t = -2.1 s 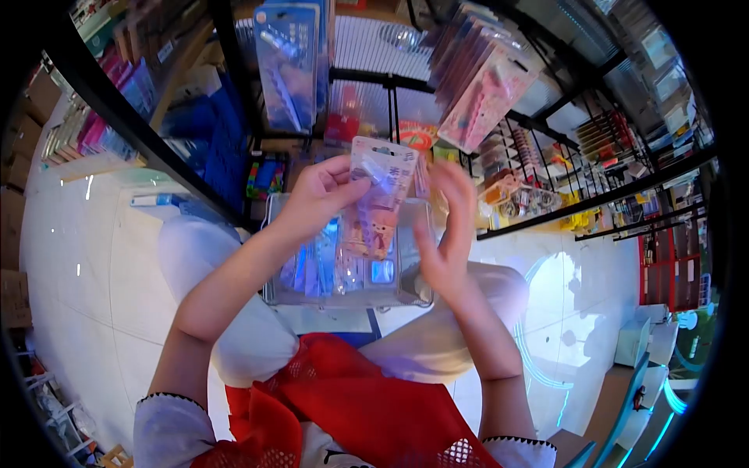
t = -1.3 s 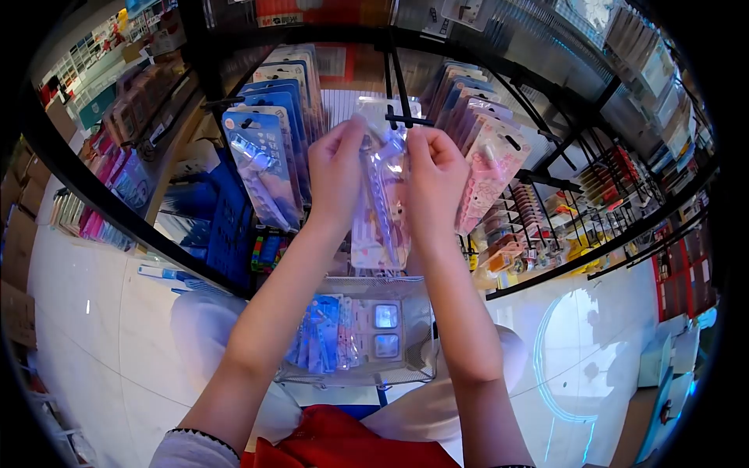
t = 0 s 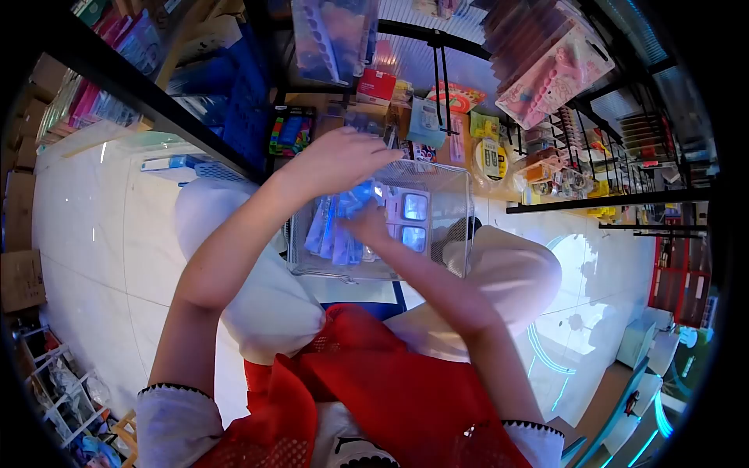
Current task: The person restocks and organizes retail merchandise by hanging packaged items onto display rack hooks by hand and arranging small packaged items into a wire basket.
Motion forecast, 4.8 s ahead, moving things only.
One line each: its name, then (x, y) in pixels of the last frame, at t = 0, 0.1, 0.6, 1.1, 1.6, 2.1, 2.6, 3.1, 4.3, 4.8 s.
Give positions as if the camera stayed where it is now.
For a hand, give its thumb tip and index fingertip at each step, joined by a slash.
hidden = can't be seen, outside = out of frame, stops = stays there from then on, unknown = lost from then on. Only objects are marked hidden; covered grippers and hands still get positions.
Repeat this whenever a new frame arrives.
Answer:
blue pen pack: (353, 208) (347, 210) (395, 215) (492, 192) (486, 48) (481, 45) outside outside hidden hidden
white pen pack with pink cartoon: hidden hidden (360, 223) (425, 158) (394, 132) (389, 128) (392, 131) (488, 61) outside hidden
left hand: (371, 166)/(397, 153) (363, 166)/(388, 152) (365, 157)/(373, 128) (418, 170)/(430, 161) (395, 127)/(396, 105) (394, 122)/(390, 90) (397, 131)/(377, 73) (492, 55)/outside outside (338, 205)/(341, 191)
right hand: (342, 221)/(368, 198) (334, 222)/(368, 202) (378, 226)/(406, 209) (469, 186)/(512, 170) (462, 55)/(535, 8) (462, 41)/(537, 6) (464, 6)/outside (485, 131)/(509, 99) (491, 136)/(511, 107) (395, 192)/(403, 181)

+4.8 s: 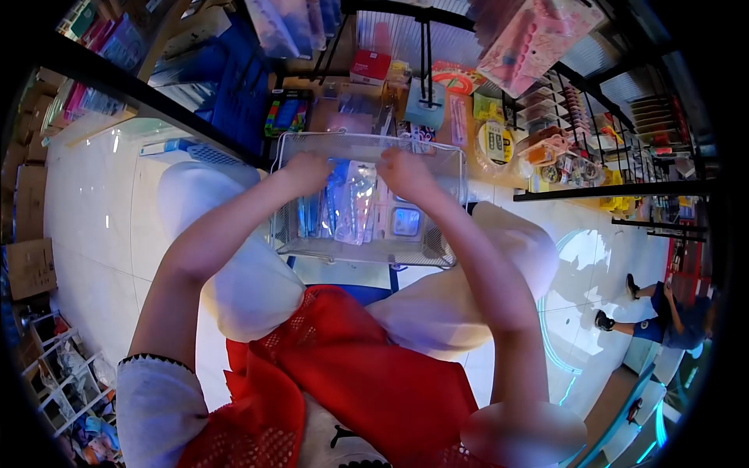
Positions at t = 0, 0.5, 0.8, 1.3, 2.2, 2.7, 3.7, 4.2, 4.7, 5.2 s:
white pen pack with pink cartoon: (356, 202) (350, 205) (355, 161) (430, 121) outside outside hidden hidden hidden hidden
white pen pack with pink cartoon: hidden hidden hidden (370, 125) (362, 147) (383, 47) outside outside outside outside
left hand: (324, 184)/(328, 171) (343, 171)/(345, 143) (320, 95)/(346, 98) (361, 91)/(386, 91) (358, 92)/(382, 100) (383, 29)/outside outside outside (337, 149)/(348, 132) (322, 144)/(326, 129)
right hand: (378, 170)/(388, 159) (341, 204)/(350, 197) (360, 160)/(357, 152) (448, 121)/(436, 115) outside (430, 3)/outside outside outside (332, 200)/(350, 174) (294, 194)/(318, 188)

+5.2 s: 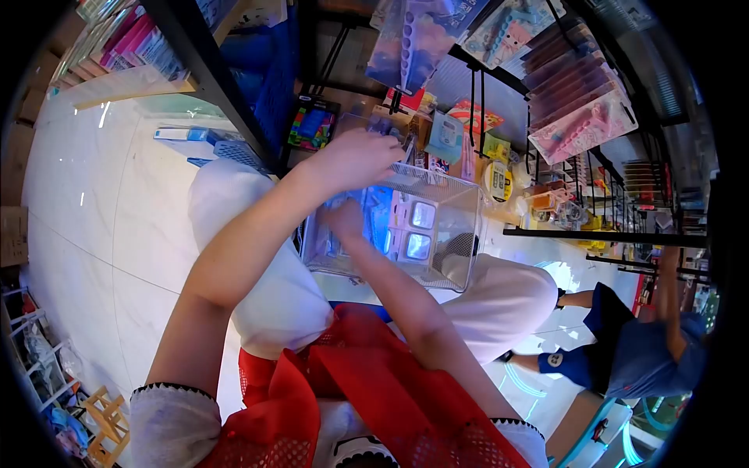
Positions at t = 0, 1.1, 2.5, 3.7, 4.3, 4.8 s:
blue pen pack: hidden (511, 195) (561, 41) hidden hidden hidden
blue pen pack: hidden (443, 166) (483, 130) (495, 48) (506, 42) (506, 42)
left hand: (387, 173)/(393, 159) (465, 164)/(476, 153) (513, 147)/(527, 81) (506, 92)/(534, 52) (388, 169)/(397, 165) (394, 157)/(401, 147)
right hand: (321, 210)/(343, 207) (490, 202)/(535, 180) (524, 140)/(558, 102) (523, 100)/(550, 76) (349, 216)/(368, 208) (346, 217)/(363, 198)

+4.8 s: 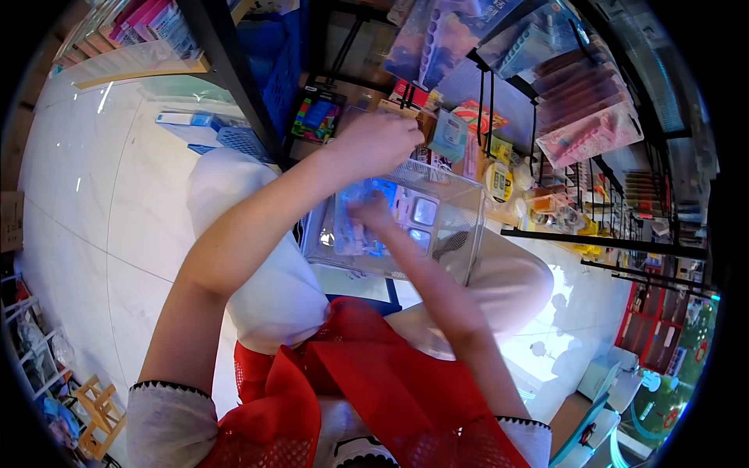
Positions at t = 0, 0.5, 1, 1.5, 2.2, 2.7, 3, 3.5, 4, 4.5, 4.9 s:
white pen pack with pink cartoon: (357, 216) (473, 185) (459, 170) (455, 160) (584, 99) (567, 54) (571, 58) hidden hidden hidden hidden
blue pen pack: hidden hidden (513, 198) (495, 231) (583, 124) (558, 119) (564, 141) (570, 116) (545, 70) (528, 57) (527, 62)
left hand: (404, 151)/(411, 142) (465, 172)/(462, 164) (459, 177)/(458, 152) (450, 169)/(453, 144) (567, 110)/(595, 53) (551, 63)/(572, 17) (556, 129)/(556, 91) (568, 54)/(562, 60) (545, 30)/(540, 32) (492, 73)/(485, 73) (464, 153)/(482, 140)
right hand: (349, 210)/(366, 191) (470, 195)/(478, 177) (513, 198)/(517, 182) (510, 198)/(495, 202) (599, 78)/(586, 89) (587, 87)/(581, 76) (599, 121)/(589, 109) (605, 90)/(619, 82) (576, 52)/(579, 52) (527, 85)/(509, 92) (517, 168)/(523, 156)

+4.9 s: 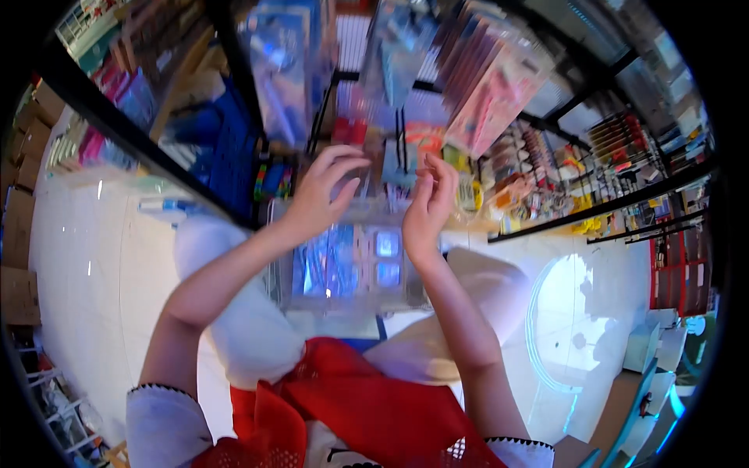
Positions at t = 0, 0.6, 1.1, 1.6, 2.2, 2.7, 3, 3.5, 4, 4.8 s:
blue pen pack: hidden hidden hidden hidden hidden (315, 263) (338, 264) (381, 228) (400, 224) (405, 106)
blue pen pack: hidden hidden hidden hidden hidden hidden hidden (347, 204) (373, 196) (332, 179)
left hand: (353, 180)/(366, 162) (301, 218)/(306, 207) (294, 224)/(299, 212) (295, 222)/(299, 210) (295, 223)/(300, 211) (299, 226)/(305, 213) (297, 214)/(303, 200) (355, 219)/(373, 216) (379, 231)/(381, 210) (338, 194)/(341, 168)
right hand: (421, 174)/(423, 160) (329, 254)/(356, 246) (326, 252)/(328, 254) (298, 256)/(328, 248) (291, 248)/(322, 248) (298, 256)/(316, 251) (333, 265)/(333, 251) (388, 228)/(374, 216) (415, 224)/(413, 203) (414, 107)/(448, 63)

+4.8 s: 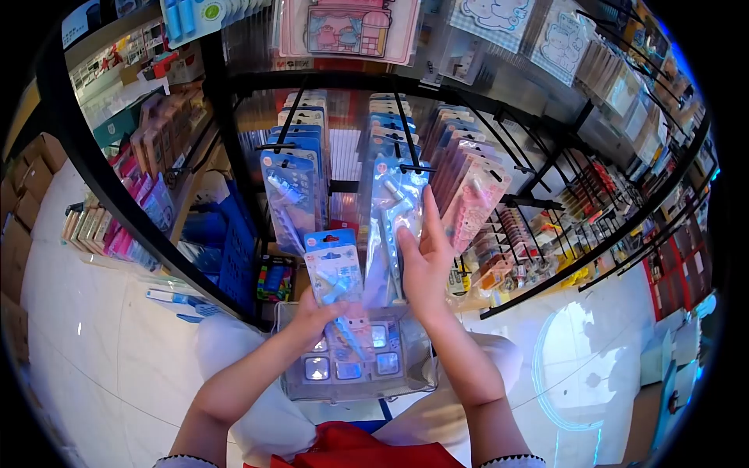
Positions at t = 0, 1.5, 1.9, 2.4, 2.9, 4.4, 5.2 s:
blue pen pack: (339, 295) (404, 249) (401, 212) (400, 196) hidden hidden hidden
white pen pack with pink cartoon: hidden (433, 307) (427, 307) (418, 273) (387, 215) (378, 217) (378, 217)
left hand: (343, 304)/(343, 280) (398, 226)/(373, 177) (394, 201)/(375, 159) (374, 245)/(360, 203) (362, 212)/(352, 183) (384, 312)/(406, 299) (356, 294)/(374, 281)
right hand: (402, 232)/(426, 190) (449, 271)/(448, 264) (441, 276)/(440, 267) (414, 244)/(444, 203) (386, 194)/(411, 156) (509, 136)/(506, 144) (396, 117)/(396, 124)

